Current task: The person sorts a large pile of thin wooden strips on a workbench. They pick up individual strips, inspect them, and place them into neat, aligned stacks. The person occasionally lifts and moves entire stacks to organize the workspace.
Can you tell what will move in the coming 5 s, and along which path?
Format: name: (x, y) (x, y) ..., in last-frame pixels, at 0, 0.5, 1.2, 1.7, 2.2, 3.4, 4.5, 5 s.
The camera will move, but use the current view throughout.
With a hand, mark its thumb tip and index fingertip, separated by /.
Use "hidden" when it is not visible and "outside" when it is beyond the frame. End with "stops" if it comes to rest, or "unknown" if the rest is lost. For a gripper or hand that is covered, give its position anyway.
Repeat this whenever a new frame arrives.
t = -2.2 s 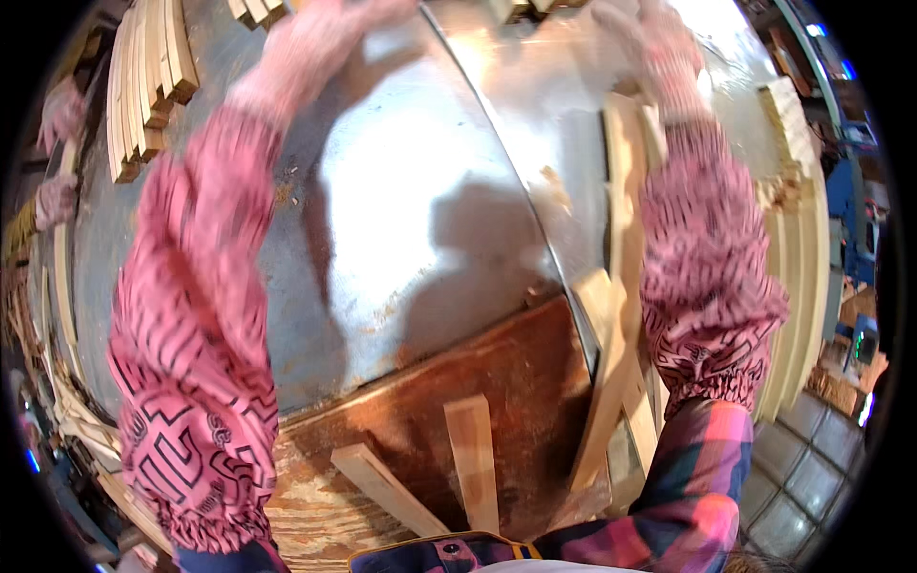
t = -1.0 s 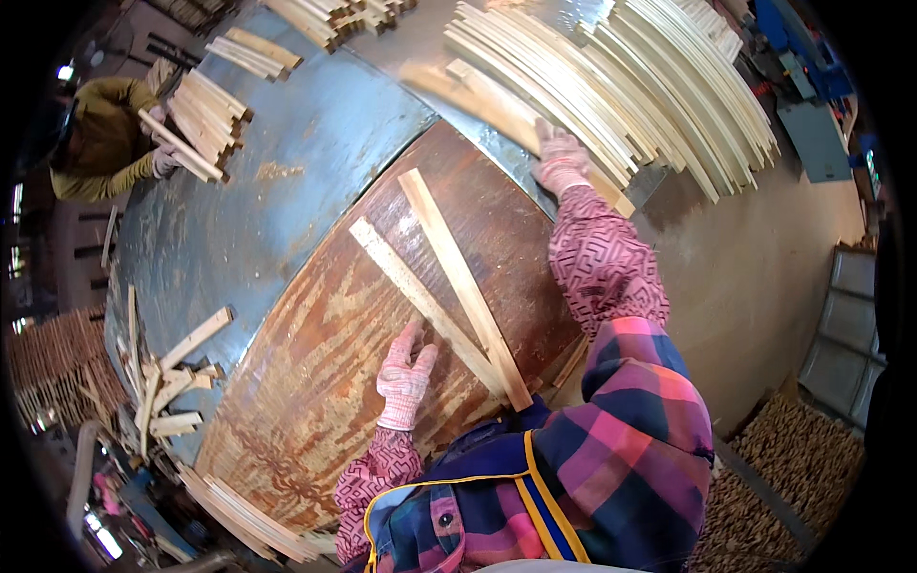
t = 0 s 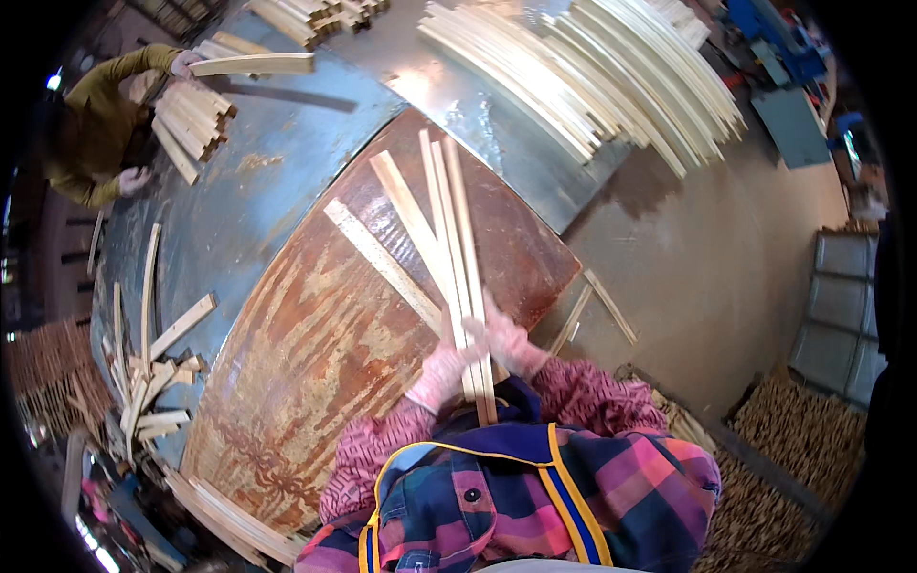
bunch of three wooden strips: (460, 265) (491, 217) (473, 136) (468, 157) (478, 153) hidden hidden hidden
pair of short wooden strips: (404, 262) (404, 262) (404, 262) (404, 262) (404, 262) (419, 259) (463, 566) hidden
row of pale wooden strips: (519, 79) (519, 79) (519, 79) (522, 116) (536, 112) (580, 165) hidden hidden
long pale wooden strip: hidden hidden (626, 54) (626, 54) (651, 70) hidden hidden hidden
left hand: (486, 345)/(457, 306) (518, 275)/(474, 238) (517, 187)/(462, 173) (524, 208)/(467, 191) (528, 211)/(484, 185) (454, 431)/(434, 423) (479, 564)/(479, 568) (374, 553)/(376, 550)
right hand: (467, 314)/(483, 284) (550, 262)/(552, 247) (574, 177)/(568, 162) (581, 157)/(585, 142) (622, 155)/(618, 145) (445, 322)/(443, 298) (392, 570)/(387, 563) (362, 570)/(354, 557)

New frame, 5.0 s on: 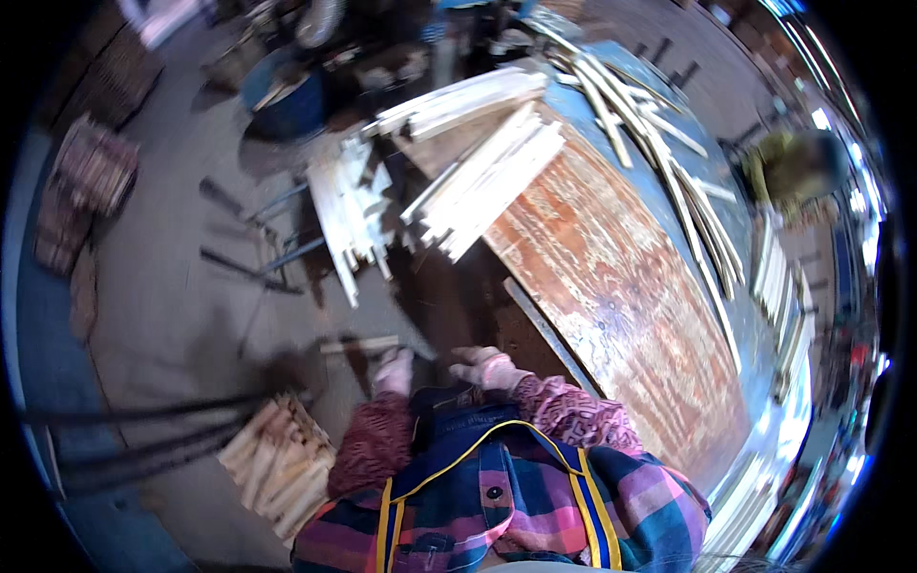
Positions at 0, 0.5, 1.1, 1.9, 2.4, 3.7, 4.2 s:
pale wooden strip: hidden hidden (621, 183) (549, 187) stops
knotted pale wooden strip: hidden (574, 115) (574, 115) (567, 171) (546, 189) (555, 192) (555, 192)
long wooden strip: hidden hidden hidden hidden (634, 199) (589, 185) (460, 147)
left hand: (385, 355)/(379, 353) (512, 270)/(506, 258) (628, 210)/(620, 208) (591, 165)/(586, 179) (531, 239)/(535, 204) (557, 240)/(548, 238) (428, 202)/(423, 167)
right hand: (437, 369)/(441, 349) (632, 241)/(637, 238) (638, 198)/(635, 197) (631, 171)/(643, 158) (633, 193)/(621, 201) (661, 221)/(660, 224) (613, 292)/(627, 294)

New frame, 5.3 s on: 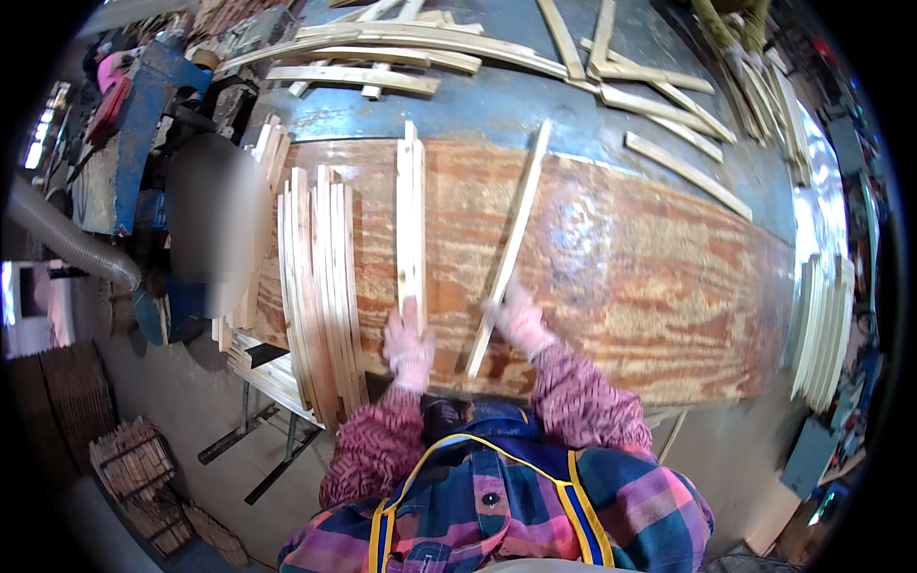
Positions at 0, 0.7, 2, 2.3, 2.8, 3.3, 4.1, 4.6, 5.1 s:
thin pale wooden strip: (512, 246) (423, 238) (423, 238) (423, 238) (423, 238) (423, 238) (423, 238) (423, 238) hidden
pinkish wooden strip: (354, 77) (376, 86) (472, 244) (432, 265) (263, 235) (254, 234) hidden hidden hidden
pale wooden slat: hidden hidden (536, 189) (525, 175) (545, 252) (378, 293) (362, 293) (362, 293) hidden
wide pale wooden strip: hidden hidden hidden hidden hidden hidden hidden (508, 141) (479, 228)
pale wooden strip: hidden hidden hidden hidden hidden hidden hidden (554, 158) (627, 259)
thin pale wooden strip: hidden hidden hidden hidden hidden hidden hidden (541, 155) (588, 213)
left hand: (431, 331)/(412, 299) (430, 292)/(390, 247) (453, 244)/(456, 250) (438, 269)/(427, 263) (268, 280)/(255, 260) (283, 260)/(265, 236) (367, 327)/(362, 292) (428, 287)/(412, 253) (499, 275)/(479, 261)
right hand: (483, 303)/(495, 280) (447, 135)/(459, 127) (569, 189)/(572, 180) (533, 207)/(545, 198) (561, 252)/(566, 247) (356, 253)/(356, 251) (435, 64)/(422, 41) (573, 232)/(587, 195) (645, 341)/(674, 310)

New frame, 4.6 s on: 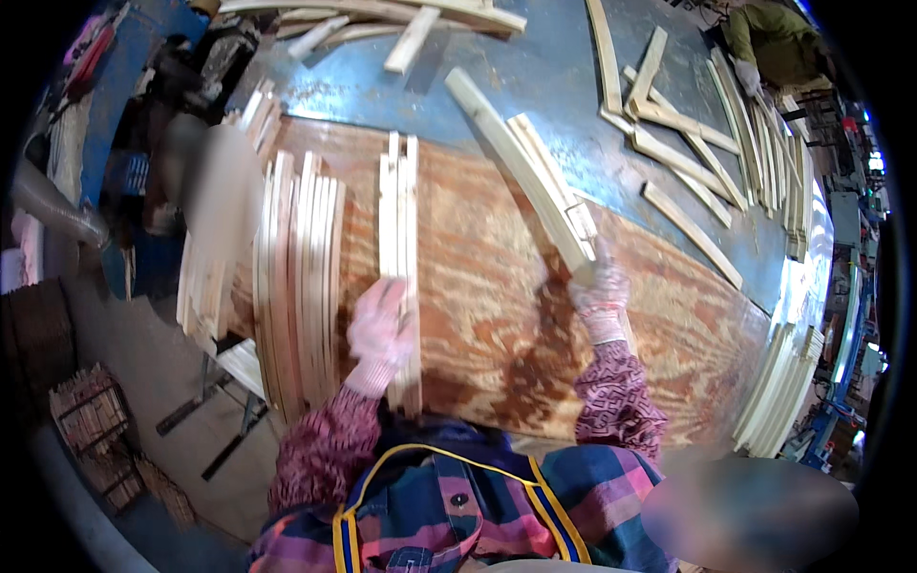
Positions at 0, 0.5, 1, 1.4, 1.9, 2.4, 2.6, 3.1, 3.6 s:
wide pale wooden strip: (521, 165) (473, 258) (411, 267) (411, 267) hidden hidden hidden hidden hidden
pale wooden strip: (565, 193) (610, 305) (491, 264) (422, 271) (423, 228) hidden hidden hidden hidden
thin pale wooden strip: (552, 186) (583, 252) (595, 262) (530, 258) (439, 239) stops
pale flat wooden strip: hidden hidden hidden hidden (366, 49) (426, 88) (552, 211) (445, 262) (443, 225)
tan wooden strip: hidden hidden hidden hidden (329, 30) (421, 66) (504, 196) (563, 288) (453, 223)
left hand: (413, 317)/(401, 280) (487, 315)/(467, 291) (500, 323)/(480, 300) (419, 321)/(378, 289) (448, 315)/(409, 280) (446, 309)/(407, 278) (475, 312)/(440, 271) (450, 348)/(422, 314) (439, 328)/(425, 305)
right hand: (568, 277)/(590, 240) (610, 385)/(644, 361) (505, 328)/(507, 316) (522, 320)/(536, 306) (431, 43)/(418, 12) (530, 149)/(524, 111) (551, 284)/(536, 279) (584, 304)/(537, 305) (574, 229)/(559, 242)

